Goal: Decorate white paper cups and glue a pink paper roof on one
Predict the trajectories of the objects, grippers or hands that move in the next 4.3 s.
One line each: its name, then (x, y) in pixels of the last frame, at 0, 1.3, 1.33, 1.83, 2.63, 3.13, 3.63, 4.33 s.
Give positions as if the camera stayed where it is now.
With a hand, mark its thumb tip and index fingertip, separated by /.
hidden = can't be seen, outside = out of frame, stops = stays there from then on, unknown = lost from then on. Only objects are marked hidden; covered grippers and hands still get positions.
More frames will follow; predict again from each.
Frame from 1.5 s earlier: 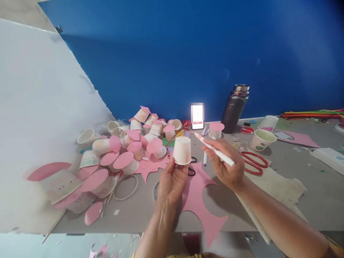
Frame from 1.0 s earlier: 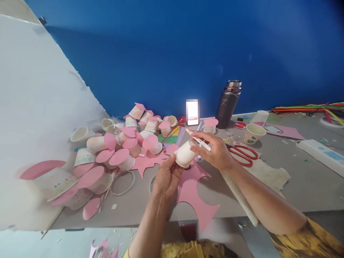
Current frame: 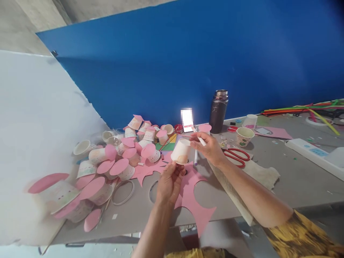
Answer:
white paper cup with orange drawings: (181, 151) (165, 156) (164, 156) (163, 153) (172, 155) stops
white marker with orange tip: (199, 138) (195, 153) (195, 153) (192, 163) (183, 168) (184, 164) stops
left hand: (176, 160)/(175, 163) (164, 166)/(162, 166) (164, 166)/(161, 166) (163, 165)/(162, 164) (170, 167)/(171, 165) stops
right hand: (189, 142)/(190, 137) (193, 155)/(186, 149) (193, 155)/(187, 149) (189, 165)/(181, 160) (182, 169)/(174, 165) (182, 164)/(177, 162) stops

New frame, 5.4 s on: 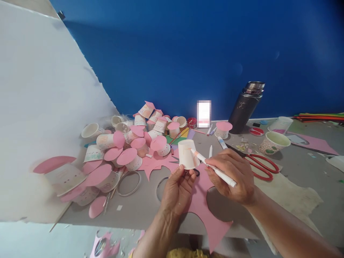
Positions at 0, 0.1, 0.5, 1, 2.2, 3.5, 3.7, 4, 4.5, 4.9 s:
white marker with orange tip: (213, 168) (213, 169) (210, 170) (213, 168) (214, 172) (209, 173) (211, 172) (215, 169) (211, 172) (214, 169)
right hand: (208, 168)/(204, 164) (208, 169)/(203, 165) (205, 169)/(201, 166) (207, 167)/(205, 164) (208, 170)/(206, 170) (204, 173)/(200, 172) (206, 171)/(202, 170) (211, 168)/(207, 168) (207, 171)/(202, 169) (210, 168)/(205, 168)

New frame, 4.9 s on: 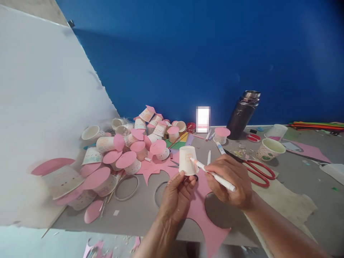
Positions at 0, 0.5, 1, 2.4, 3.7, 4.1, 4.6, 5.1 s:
white paper cup with orange drawings: (188, 160) (187, 160) (189, 161) (202, 168) (187, 159) (186, 158) (186, 160) (187, 160)
white marker with orange tip: (213, 174) (216, 174) (214, 174) (213, 149) (227, 148) (222, 153) (217, 158) (216, 158)
left hand: (184, 172)/(185, 172) (183, 172)/(185, 173) (184, 173)/(186, 172) (193, 177)/(191, 181) (179, 171)/(180, 170) (179, 170)/(180, 169) (181, 170)/(181, 173) (183, 171)/(182, 175)
right hand: (209, 173)/(205, 172) (212, 171)/(207, 172) (208, 172)/(206, 173) (207, 157)/(205, 145) (230, 143)/(220, 144) (224, 150)/(216, 152) (214, 158)/(211, 158) (213, 158)/(210, 158)

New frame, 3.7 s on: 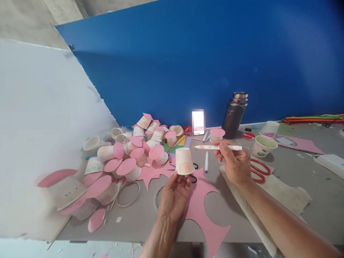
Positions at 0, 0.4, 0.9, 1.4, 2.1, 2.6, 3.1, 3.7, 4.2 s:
white marker with orange tip: (219, 148) (214, 153) (210, 158) (208, 158) (206, 160) (207, 159) stops
left hand: (178, 173)/(178, 173) (177, 173)/(177, 171) (179, 173)/(178, 175) (180, 173)/(180, 177) (180, 173)/(179, 175) (181, 173)/(180, 176) (181, 174)/(180, 177) (182, 175)/(182, 180) (183, 175)/(182, 180)
right hand: (220, 143)/(212, 145) (215, 150)/(209, 152) (206, 158)/(204, 158) (205, 158)/(203, 158) (204, 159)/(202, 160) (204, 158)/(202, 159) stops

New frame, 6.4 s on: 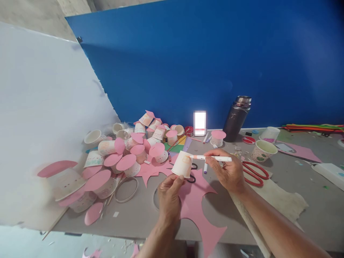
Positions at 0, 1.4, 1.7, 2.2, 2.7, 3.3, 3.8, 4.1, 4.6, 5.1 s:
white paper cup with orange drawings: (183, 165) (184, 165) (184, 165) (185, 165) (184, 165) (184, 163) (184, 164) (184, 163) (184, 162) (196, 169)
white marker with orange tip: (211, 158) (208, 163) (208, 163) (206, 164) (206, 163) (213, 158) (209, 162) (210, 161) (221, 153) (207, 150)
left hand: (182, 175)/(182, 181) (185, 176)/(187, 181) (185, 176)/(187, 181) (185, 176)/(188, 182) (186, 176)/(187, 182) (181, 173)/(180, 178) (182, 174)/(180, 178) (182, 174)/(180, 178) (179, 171)/(177, 175) (185, 176)/(184, 176)
right hand: (208, 156)/(205, 158) (204, 162)/(201, 163) (203, 162)/(201, 163) (202, 163)/(200, 165) (203, 160)/(200, 162) (210, 157)/(207, 160) (205, 161)/(202, 162) (207, 160)/(203, 161) (216, 153)/(210, 149) (201, 155)/(200, 148)

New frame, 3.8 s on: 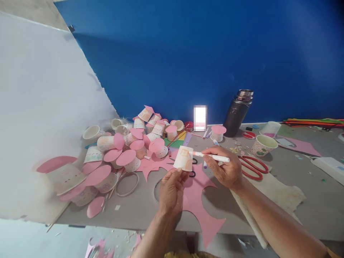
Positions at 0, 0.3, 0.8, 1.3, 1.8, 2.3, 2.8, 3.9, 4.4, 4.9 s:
white paper cup with orange drawings: (184, 158) (184, 158) (185, 157) (196, 164) (198, 158) (194, 157) (189, 146) (185, 141) (186, 142) (187, 144)
white marker with orange tip: (210, 156) (210, 156) (221, 147) (207, 145) (212, 143) (215, 141) (220, 136) (216, 147) stops
left hand: (182, 168)/(180, 173) (182, 168)/(180, 173) (179, 166)/(177, 170) (185, 170)/(184, 171) (202, 179)/(198, 173) (185, 166)/(185, 168) (182, 155)/(181, 156) (181, 148)/(180, 153) (182, 149)/(181, 154) (180, 148)/(177, 151)
right hand: (206, 155)/(202, 157) (207, 155)/(203, 156) (216, 148)/(211, 144) (202, 150)/(200, 143) (204, 146)/(205, 140) (210, 140)/(207, 138) (215, 139)/(213, 134) (212, 149)/(208, 144) (212, 148)/(208, 147) (213, 149)/(210, 148)

